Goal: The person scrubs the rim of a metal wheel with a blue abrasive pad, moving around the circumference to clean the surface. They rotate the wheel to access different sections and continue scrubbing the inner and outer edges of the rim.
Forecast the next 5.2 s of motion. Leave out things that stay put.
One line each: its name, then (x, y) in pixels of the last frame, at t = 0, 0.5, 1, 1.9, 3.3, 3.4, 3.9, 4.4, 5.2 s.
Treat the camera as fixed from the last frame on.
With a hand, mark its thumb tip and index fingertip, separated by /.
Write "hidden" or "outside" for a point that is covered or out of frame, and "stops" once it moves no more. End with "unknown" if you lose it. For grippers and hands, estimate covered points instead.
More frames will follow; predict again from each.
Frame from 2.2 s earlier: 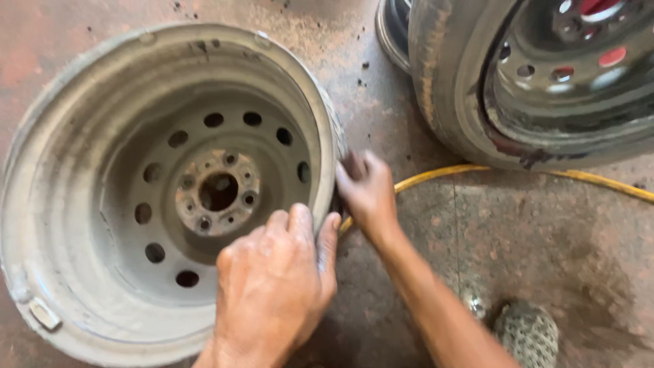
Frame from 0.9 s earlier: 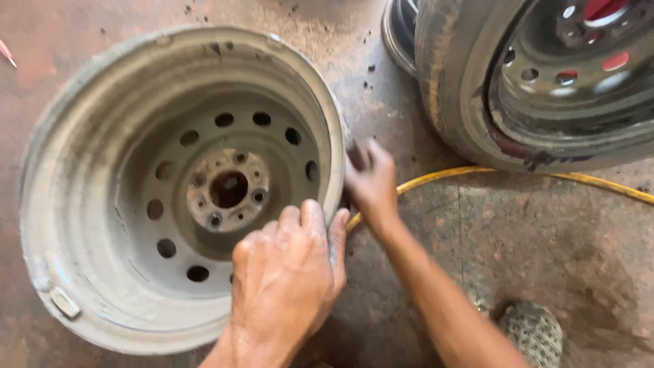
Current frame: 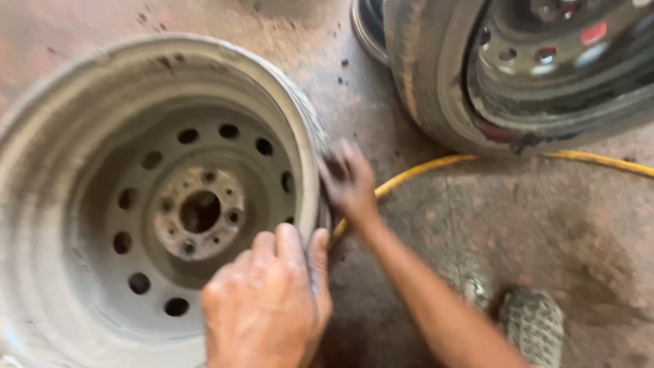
bare grey steel wheel rim: (179, 211) (188, 220) (182, 236) (188, 233) (175, 224) (178, 222) (185, 224) (181, 220) (191, 219)
blue abrasive pad: (335, 169) (337, 136) (392, 212) (353, 186) (347, 195) (340, 154) (347, 186) (342, 170) (335, 138)
left hand: (324, 241)/(294, 256) (319, 240)/(292, 258) (272, 330)/(214, 348) (328, 230)/(289, 263) (330, 236)/(296, 260) (336, 238)/(299, 264) (334, 238)/(299, 265) (332, 240)/(298, 264) (334, 247)/(301, 269)
right hand: (320, 170)/(335, 173) (323, 133)/(326, 135) (375, 217)/(386, 196) (338, 189)/(363, 150) (327, 182)/(343, 184) (316, 155)/(331, 157) (328, 182)/(342, 185) (325, 170)/(335, 165) (317, 145)/(325, 138)

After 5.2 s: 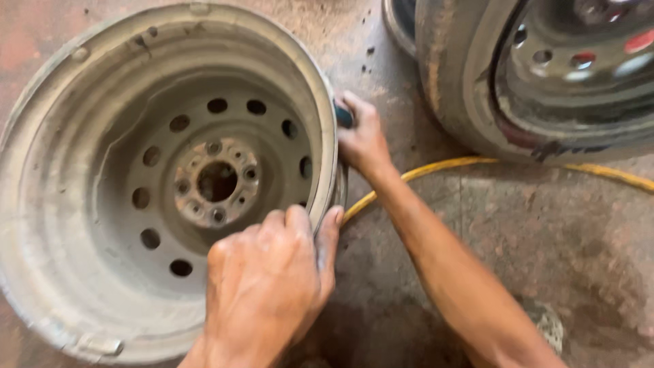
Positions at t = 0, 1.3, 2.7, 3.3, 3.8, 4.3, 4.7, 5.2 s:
bare grey steel wheel rim: (191, 183) (185, 198) (172, 193) (161, 208) (152, 205) (156, 193) stops
blue abrasive pad: (343, 117) (367, 179) (342, 135) (365, 186) (350, 134) (346, 128) (342, 159) (345, 149)
left hand: (336, 222)/(300, 243) (311, 287)/(256, 292) (326, 184)/(297, 219) (334, 188)/(293, 222) (332, 192)/(298, 219) (329, 187)/(301, 212) (314, 189)/(293, 216) (317, 189)/(296, 214)
right hand: (325, 122)/(333, 117) (349, 171)/(352, 176) (331, 140)/(339, 113) (347, 161)/(347, 158) (326, 139)/(333, 122) (335, 136)/(340, 117) (330, 159)/(342, 153) (323, 151)/(336, 134)

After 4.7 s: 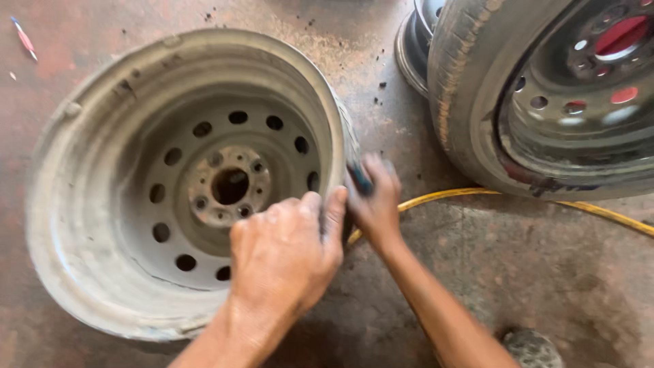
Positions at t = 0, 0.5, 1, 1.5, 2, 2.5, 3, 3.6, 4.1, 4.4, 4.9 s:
bare grey steel wheel rim: (209, 186) (206, 183) (209, 183) (211, 186) (208, 190) (208, 184) (218, 193) stops
blue abrasive pad: (360, 179) (363, 170) (357, 141) (366, 213) (360, 179) (407, 158) (382, 60) (367, 220) (365, 137) (364, 146) (368, 182)
left hand: (343, 194)/(318, 220) (345, 195)/(320, 217) (347, 193)/(322, 222) (346, 191)/(322, 212) (342, 187)/(321, 217) (278, 262)/(248, 260) (353, 224)/(314, 249) (347, 233)/(310, 240) (349, 236)/(314, 245) (347, 234)/(311, 238) (349, 233)/(346, 168)
right hand: (349, 178)/(360, 173) (343, 170)/(355, 156) (339, 152)/(346, 134) (347, 204)/(362, 205) (343, 175)/(359, 178) (385, 149)/(381, 151) (357, 43)/(370, 55) (356, 210)/(363, 201) (346, 150)/(354, 131) (348, 152)/(348, 139) (352, 181)/(358, 165)

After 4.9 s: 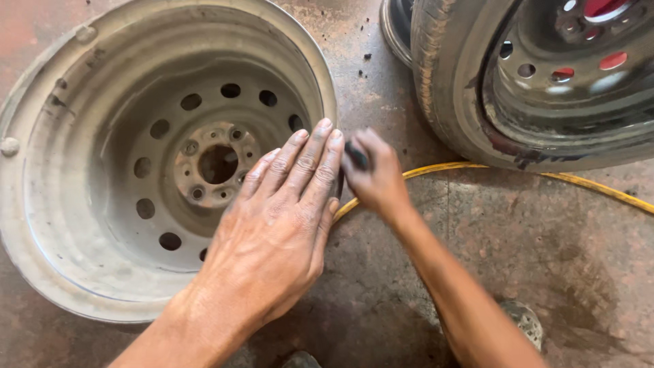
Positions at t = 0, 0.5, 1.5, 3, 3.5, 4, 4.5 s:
bare grey steel wheel rim: (192, 162) (197, 164) (201, 160) (201, 159) (203, 155) (201, 146) (203, 157)
blue abrasive pad: (356, 155) (349, 126) (353, 115) (359, 160) (355, 151) (409, 145) (357, 31)
left hand: (331, 204)/(328, 136) (338, 207)/(336, 132) (336, 200)/(341, 138) (335, 208)/(341, 144) (332, 211)/(339, 150) (296, 231)/(273, 191) (347, 166)/(308, 188)
right hand: (339, 155)/(345, 138) (329, 129)/(335, 114) (333, 116)/(333, 115) (339, 146)/(349, 145) (337, 153)/(347, 145) (388, 130)/(390, 135) (337, 29)/(341, 40)

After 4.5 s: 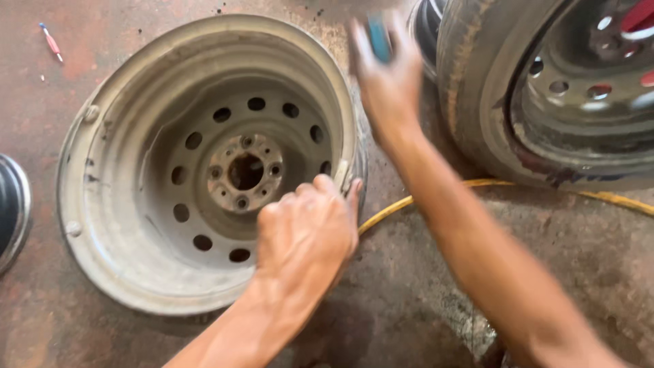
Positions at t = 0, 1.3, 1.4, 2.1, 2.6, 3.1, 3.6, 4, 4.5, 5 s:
bare grey steel wheel rim: (227, 168) (228, 159) (228, 164) (233, 158) (233, 155) (225, 154) (223, 161) (224, 164) (229, 160) (229, 163)
blue abrasive pad: (377, 40) (370, 171) (361, 119) (359, 115) (368, 143) (371, 163) (369, 132) (369, 145) (360, 102) (374, 148)
left hand: (364, 176)/(326, 197) (358, 186)/(339, 131) (355, 190)/(337, 132) (355, 190)/(340, 133) (358, 186)/(344, 127) (357, 181)/(343, 124) (357, 184)/(342, 126) (348, 217)/(323, 149) (344, 212)/(305, 233) (350, 211)/(319, 202)
right hand: (357, 39)/(361, 50) (351, 162)/(359, 159) (347, 118)/(354, 114) (346, 119)/(352, 111) (351, 142)/(351, 132) (355, 158)/(367, 156) (353, 129)/(364, 131) (351, 137)/(367, 147) (341, 99)/(359, 96) (355, 147)/(370, 152)

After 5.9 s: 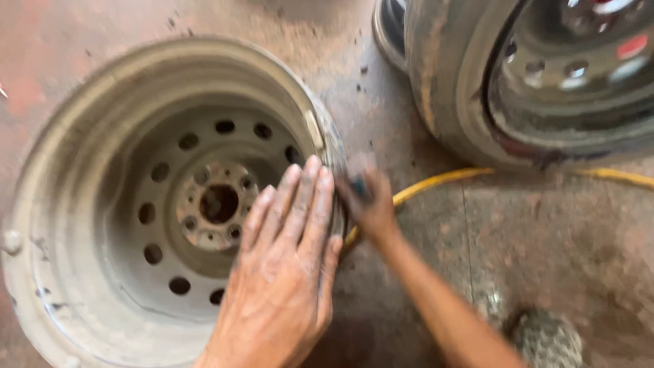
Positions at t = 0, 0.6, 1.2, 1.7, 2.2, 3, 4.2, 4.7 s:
bare grey steel wheel rim: (194, 205) (198, 210) (193, 218) (179, 220) (191, 227) (182, 230) (178, 226) (181, 221)
blue abrasive pad: (359, 187) (360, 191) (352, 151) (357, 187) (359, 202) (340, 109) (346, 155) (345, 159)
left hand: (333, 242)/(321, 173) (334, 241)/(322, 170) (330, 238)/(316, 174) (329, 243)/(315, 178) (330, 244)/(319, 180) (315, 270)/(287, 202) (331, 262)/(288, 274) (323, 254)/(291, 265)
right hand: (337, 183)/(349, 176) (339, 184)/(342, 178) (337, 159)/(342, 163) (333, 176)/(339, 175) (337, 196)/(348, 207) (319, 106)/(325, 111) (326, 154)/(342, 157) (325, 151)/(351, 130)

